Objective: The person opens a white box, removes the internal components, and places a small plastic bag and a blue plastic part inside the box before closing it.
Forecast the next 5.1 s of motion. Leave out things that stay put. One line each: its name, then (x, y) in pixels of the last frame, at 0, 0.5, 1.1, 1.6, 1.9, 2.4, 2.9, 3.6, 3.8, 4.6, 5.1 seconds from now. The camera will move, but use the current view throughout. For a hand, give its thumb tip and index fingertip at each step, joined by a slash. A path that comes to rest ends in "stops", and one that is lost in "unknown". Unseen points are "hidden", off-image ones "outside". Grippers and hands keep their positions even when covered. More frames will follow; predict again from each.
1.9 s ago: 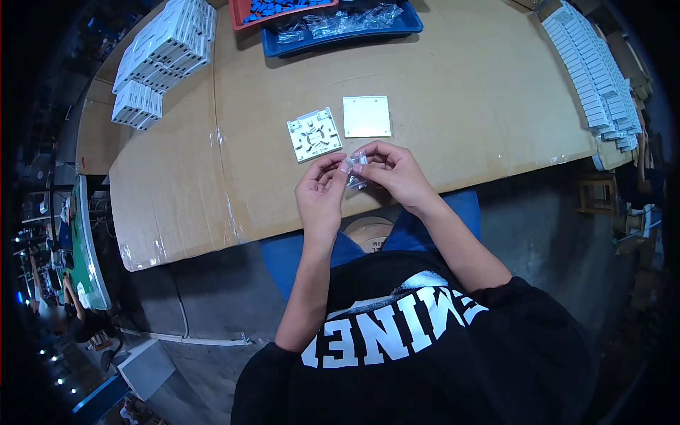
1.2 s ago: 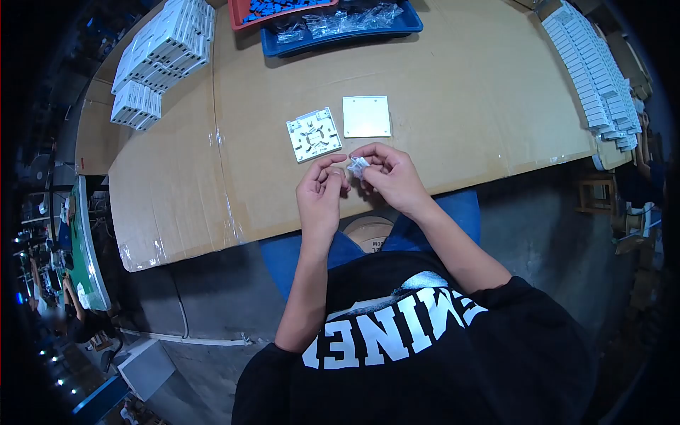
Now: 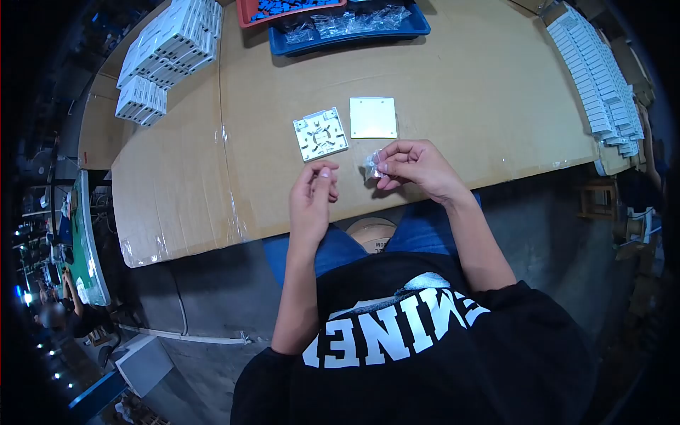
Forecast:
small clear plastic bag: (373, 167) (361, 172) (322, 135) (325, 141) stops
left hand: (328, 171)/(334, 165) (350, 179)/(352, 165) (308, 138)/(304, 131) (318, 159)/(316, 143) (320, 167)/(319, 142) (322, 166)/(318, 144) (320, 166)/(319, 146) (319, 165)/(315, 145) (319, 164)/(315, 145) (320, 167)/(314, 145) (322, 165)/(303, 122)
right hand: (383, 163)/(378, 162) (381, 164)/(370, 161) (335, 135)/(334, 127) (343, 144)/(340, 137) (340, 144)/(340, 139) (345, 140)/(348, 137) (357, 121)/(353, 120) (347, 146)/(347, 140) (346, 148)/(346, 143) (349, 145)/(348, 140) (364, 81)/(359, 75)

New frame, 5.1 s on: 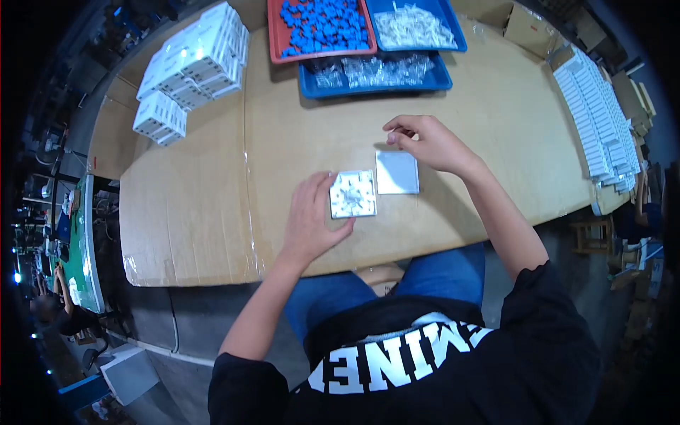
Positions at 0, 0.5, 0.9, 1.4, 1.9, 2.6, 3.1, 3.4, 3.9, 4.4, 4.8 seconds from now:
white box lid with logo: (397, 172) (397, 172) (397, 172) (397, 172) (397, 172) (397, 172) (397, 172) (397, 172) (397, 172) (399, 177) (412, 192)
small blue plastic part: hidden hidden hidden outside (507, 23) (389, 165) (335, 179) (332, 178) (334, 173) (338, 164) (344, 169)
left hand: (348, 217)/(334, 175) (351, 215)/(323, 171) (350, 213)/(325, 171) (352, 214)/(325, 171) (355, 217)/(332, 173) (354, 213)/(328, 171) (352, 214)/(325, 170) (351, 212)/(325, 170) (348, 214)/(326, 171) (362, 219)/(337, 175) (363, 208)/(328, 170)
right hand: (394, 139)/(388, 132) outside outside outside (530, 38)/(498, 7) (395, 176)/(395, 158) (341, 186)/(336, 173) (341, 187)/(336, 176) (345, 194)/(340, 177) (408, 199)/(404, 173) (420, 183)/(415, 181)

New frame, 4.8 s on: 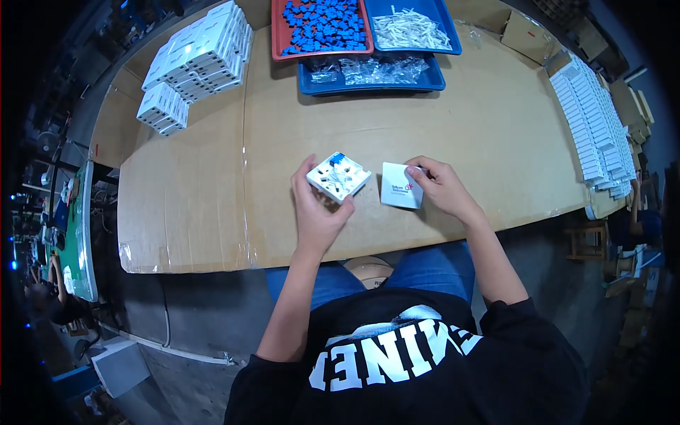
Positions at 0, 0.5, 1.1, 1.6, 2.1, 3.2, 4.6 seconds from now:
small clear plastic bag: (339, 177) (327, 210) (374, 214) (387, 223) (378, 231) (377, 230) hidden
white plastic box base: (339, 177) (330, 213) (377, 220) (389, 228) (382, 232) (382, 233) (370, 257)
white box lid with logo: (402, 185) (401, 196) (458, 154) (389, 196) (383, 217) (381, 218) (382, 252)
small blue plastic part: (336, 159) (355, 217) (401, 227) (411, 238) (405, 242) (400, 241) hidden
left hand: (353, 198)/(321, 159) (295, 208)/(324, 178) (343, 200)/(392, 193) (360, 207)/(399, 202) (355, 210)/(389, 202) (354, 208)/(387, 205) (347, 223)/(382, 218)
right hand: (409, 176)/(405, 174) (395, 224)/(396, 190) (500, 142)/(452, 125) (406, 207)/(383, 191) (386, 230)/(367, 211) (371, 214)/(367, 223) (382, 286)/(365, 237)

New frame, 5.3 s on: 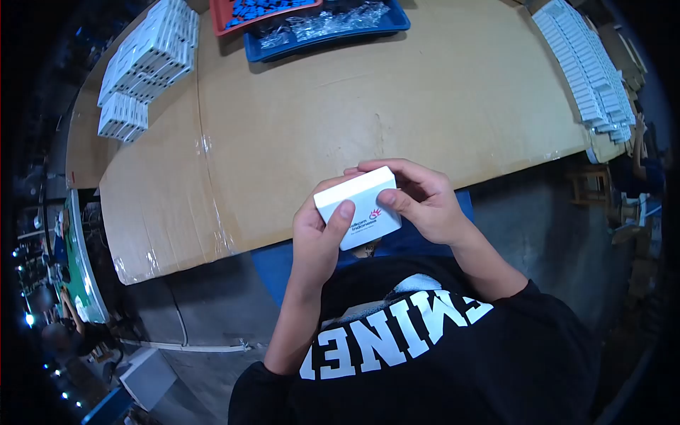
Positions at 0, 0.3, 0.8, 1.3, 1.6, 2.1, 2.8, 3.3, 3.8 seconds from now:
white plastic box base: (357, 200) (364, 216) (347, 212) (365, 198) (366, 189) (368, 208) (360, 197) (353, 191) (343, 194)
white box lid with logo: (361, 215) (366, 229) (354, 225) (369, 207) (368, 202) (370, 217) (363, 205) (355, 195) (343, 194)
left hand: (351, 204)/(354, 180) (371, 230)/(364, 202) (356, 224)/(341, 197) (362, 219)/(344, 174) (354, 214)/(334, 173) (367, 229)/(353, 194) (362, 218)/(347, 192) (351, 204)/(342, 185) (326, 192)/(332, 182)
right hand: (380, 198)/(364, 168) (389, 223)/(374, 193) (373, 224)/(364, 187) (371, 214)/(367, 161) (389, 202)/(381, 169) (386, 221)/(381, 187) (374, 216)/(369, 187) (364, 198)/(358, 177) (366, 191)/(355, 172)

